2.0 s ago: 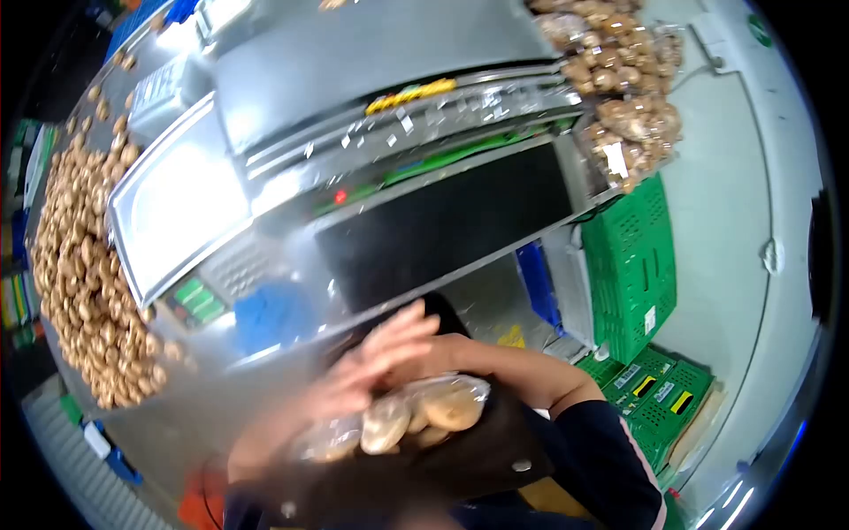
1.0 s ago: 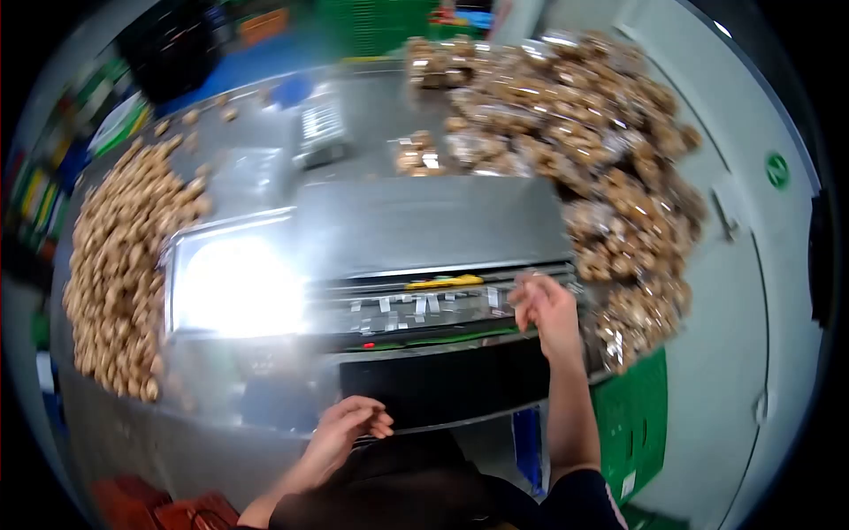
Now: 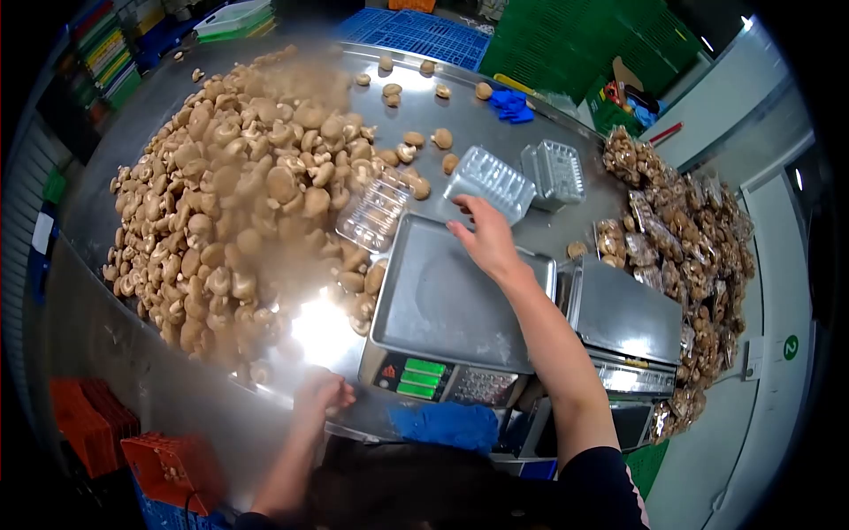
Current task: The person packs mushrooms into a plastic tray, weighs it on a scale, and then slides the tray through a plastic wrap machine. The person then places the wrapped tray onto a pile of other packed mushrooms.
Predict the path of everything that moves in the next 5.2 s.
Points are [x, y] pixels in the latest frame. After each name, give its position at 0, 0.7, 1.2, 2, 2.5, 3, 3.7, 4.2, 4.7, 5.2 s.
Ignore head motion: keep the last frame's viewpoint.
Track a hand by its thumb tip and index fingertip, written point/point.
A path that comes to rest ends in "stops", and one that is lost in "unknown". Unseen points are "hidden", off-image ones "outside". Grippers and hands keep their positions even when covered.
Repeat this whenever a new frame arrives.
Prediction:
clear plastic tray of mushrooms: [374, 212] [366, 235] [344, 406] [319, 354] [305, 301] [295, 306] [443, 308] [466, 323] [451, 328] [459, 327]
left hand: [334, 382]/[341, 381] [335, 402]/[334, 384] [311, 354]/[302, 347] [286, 372]/[290, 366] [281, 320]/[280, 309] [274, 339]/[264, 322] [395, 330]/[395, 312] [410, 307]/[406, 285] [479, 344]/[464, 296] [293, 365]/[297, 343]
right hand: [453, 225]/[459, 201] [445, 229]/[430, 213] [371, 374]/[372, 361] [351, 349]/[348, 337] [337, 286]/[335, 274] [338, 309]/[339, 287] [489, 336]/[495, 312] [524, 340]/[530, 323] [459, 309]/[470, 294] [516, 359]/[512, 349]

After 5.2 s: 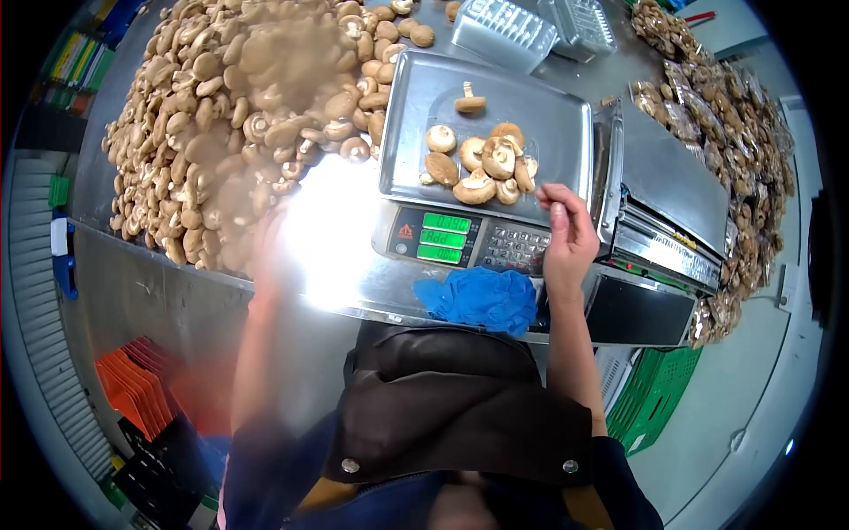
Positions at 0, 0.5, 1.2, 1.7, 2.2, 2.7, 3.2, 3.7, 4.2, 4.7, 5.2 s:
clear plastic tray of mushrooms: [479, 164] [479, 164] [495, 162] [497, 166] [493, 167] [480, 165] [479, 164] [479, 164] [483, 165] [475, 164] [473, 161]
brown shiitake mushroom: [470, 102] [470, 102] [560, 94] [494, 159] [490, 168] [478, 166] [480, 168] [480, 168] [480, 168] [475, 169] [472, 169]
left hand: [295, 243]/[294, 215] [315, 205]/[308, 182] [489, 184]/[480, 123] [483, 202]/[468, 123] [423, 142]/[408, 96] [494, 179]/[475, 128] [274, 237]/[268, 229] [274, 234]/[267, 222] [426, 182]/[420, 162] [409, 163]/[411, 155] [410, 167]/[409, 157]
right hand: [555, 204]/[549, 191] [534, 121]/[538, 101] [533, 94]/[551, 78] [456, 221]/[469, 153] [575, 167]/[580, 146] [496, 160]/[518, 131] [499, 245]/[493, 225] [412, 286]/[404, 268] [556, 170]/[560, 142] [543, 154]/[549, 134] [531, 157]/[551, 136]

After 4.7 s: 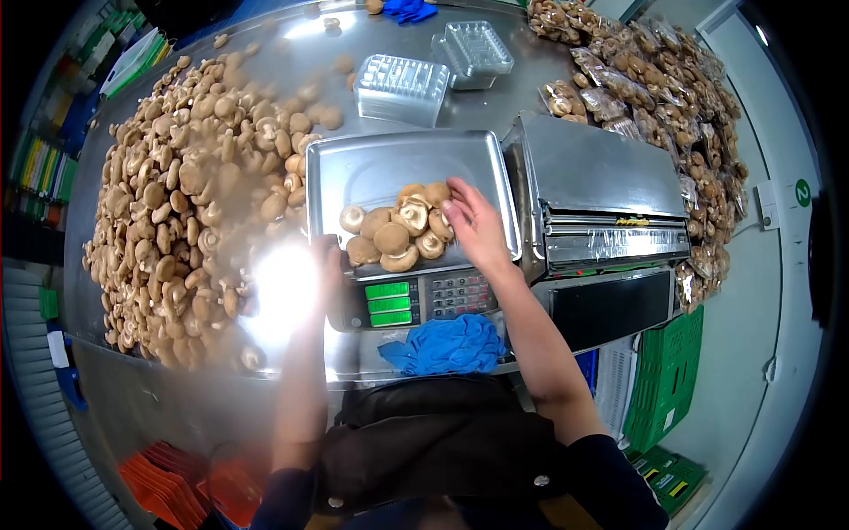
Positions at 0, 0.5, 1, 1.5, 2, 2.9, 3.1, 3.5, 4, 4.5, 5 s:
clear plastic tray of mushrooms: [397, 229] [394, 227] [563, 204] [635, 182] [648, 184] [672, 216] [669, 284] [623, 309] [559, 384] [657, 393] [661, 326]
brown shiitake mushroom: [391, 237] [390, 237] [561, 217] [635, 182] [646, 186] [657, 215] [656, 281] [613, 325] [542, 394] hidden hidden
left hand: [335, 249]/[337, 240] [338, 251]/[336, 242] [510, 217]/[506, 204] [615, 184]/[606, 177] [613, 242]/[627, 233] [648, 199]/[635, 199] [651, 264]/[637, 265] [582, 296]/[570, 311] [539, 367]/[533, 368] [670, 372]/[660, 359] [650, 331]/[644, 338]
right hand: [446, 204]/[450, 181] [437, 211]/[456, 181] [618, 200]/[619, 174] [666, 178]/[661, 165] [681, 237]/[679, 230] [696, 220]/[693, 211] [694, 273]/[688, 269] [662, 284]/[659, 296] [577, 363]/[572, 363] [616, 363]/[607, 362] [685, 330]/[682, 318]

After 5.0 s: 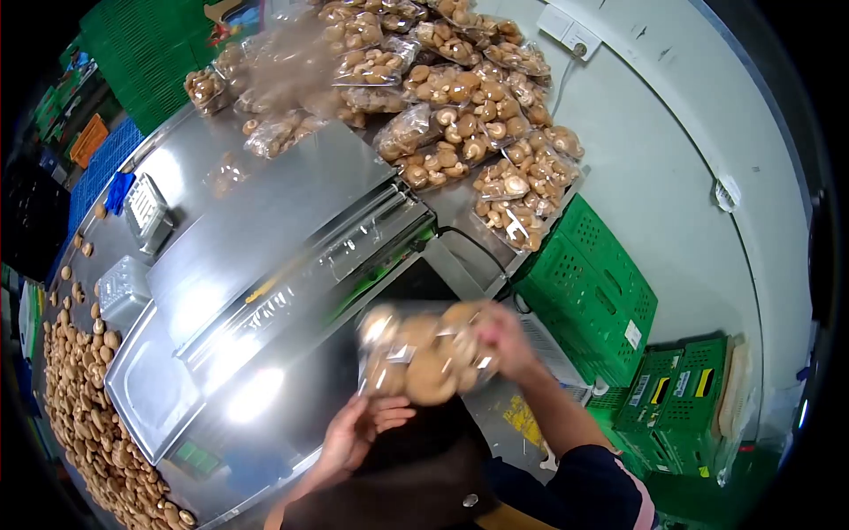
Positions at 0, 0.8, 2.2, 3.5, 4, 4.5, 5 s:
clear plastic tray of mushrooms: [424, 352] [530, 192] hidden hidden hidden hidden hidden
clear plastic tray of mushrooms: [119, 289] [119, 289] [119, 289] [117, 291] [121, 286] [119, 290] [131, 476]
left hand: [364, 398]/[390, 392] [352, 384]/[367, 385] [210, 478]/[214, 472] [167, 478]/[153, 469] [153, 477]/[150, 470] [165, 483]/[159, 478] [116, 486]/[113, 485]
right hand: [474, 330]/[463, 314] [576, 193]/[572, 199] [302, 250]/[312, 256] [116, 316]/[95, 288] [121, 313]/[102, 279] [117, 311]/[94, 282] [102, 479]/[116, 477]

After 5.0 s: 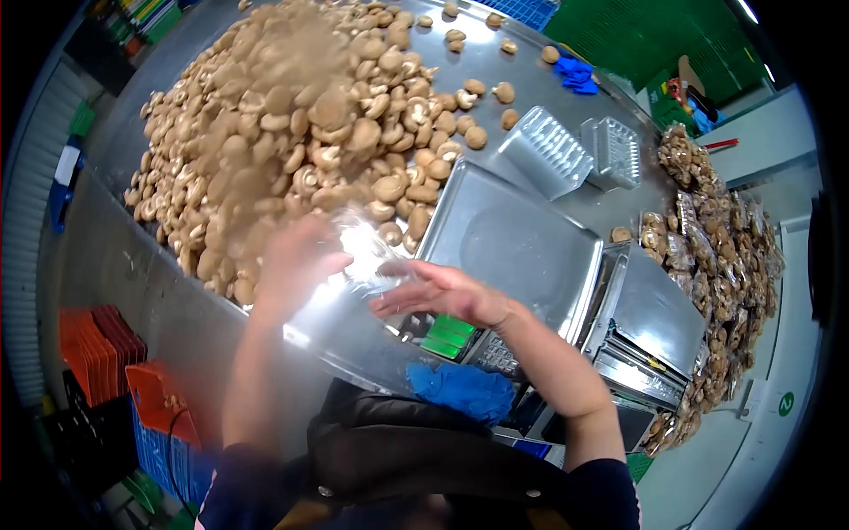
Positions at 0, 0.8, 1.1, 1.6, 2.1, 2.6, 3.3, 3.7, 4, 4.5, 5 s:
clear plastic tray of mushrooms: [358, 258] [324, 220] [325, 213] [325, 235] [437, 243] [503, 287] [506, 292] [517, 295] [525, 299] [519, 299] [508, 293]
brown shiitake mushroom: hidden hidden hidden hidden [408, 199] [493, 239] [514, 216] [516, 252] [517, 283] [517, 283] [510, 277]
left hand: [343, 255]/[333, 244] [300, 258]/[302, 249] [302, 243]/[302, 230] [300, 262]/[299, 256] [390, 263]/[392, 249] [458, 289]/[454, 282] [469, 266]/[471, 237] [485, 274]/[498, 247] [505, 277]/[501, 245] [497, 274]/[486, 238] [448, 292]/[455, 247]
right hand: [442, 293]/[386, 265] [362, 223]/[356, 223] [361, 200]/[364, 194] [386, 228]/[379, 222] [506, 255]/[501, 246] [553, 316]/[554, 311] [517, 226]/[516, 209] [507, 303]/[507, 280] [554, 295]/[575, 262] [564, 303]/[587, 276] [552, 322]/[565, 292]

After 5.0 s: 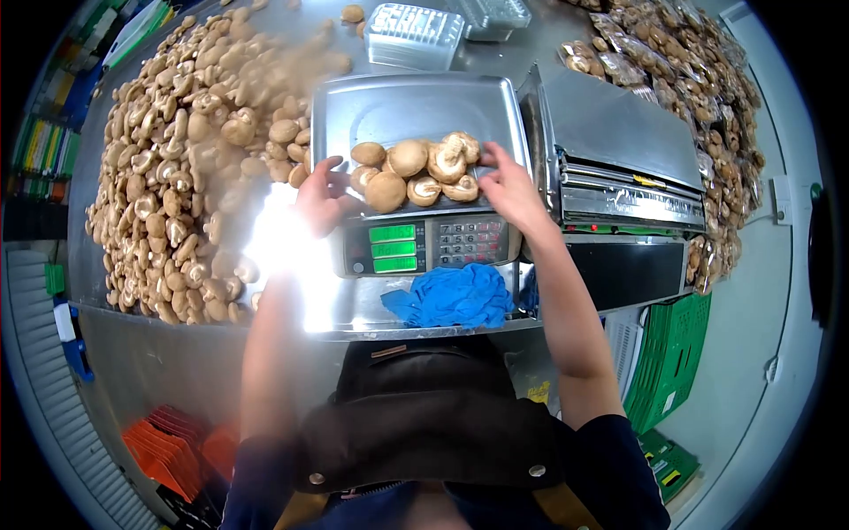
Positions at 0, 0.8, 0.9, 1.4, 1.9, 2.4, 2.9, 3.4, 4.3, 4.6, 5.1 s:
clear plastic tray of mushrooms: [414, 172] [635, 143] [650, 142] [672, 150] [672, 150] [673, 153] [654, 262] [634, 271] [542, 311] [555, 320] [591, 323]
brown shiitake mushroom: [407, 156] [637, 129] [654, 128] [677, 139] [677, 139] [677, 149] [662, 264] [639, 267] [579, 306] [554, 321] [592, 318]
left hand: [351, 203]/[342, 161] [590, 154]/[580, 112] [613, 145]/[601, 110] [620, 174]/[642, 152] [623, 224]/[627, 226] [659, 159]/[629, 116] [628, 267]/[620, 248] [592, 250]/[574, 251] [492, 277]/[497, 300] [478, 290]/[484, 307] [514, 310]/[509, 329]
right hand: [486, 180]/[487, 144] [664, 161]/[662, 133] [675, 159]/[673, 133] [710, 200]/[712, 179] [733, 234]/[730, 230] [691, 166]/[686, 139] [675, 262]/[676, 253] [669, 262]/[662, 261] [683, 282]/[677, 298] [610, 332]/[606, 322] [651, 293]/[646, 297]

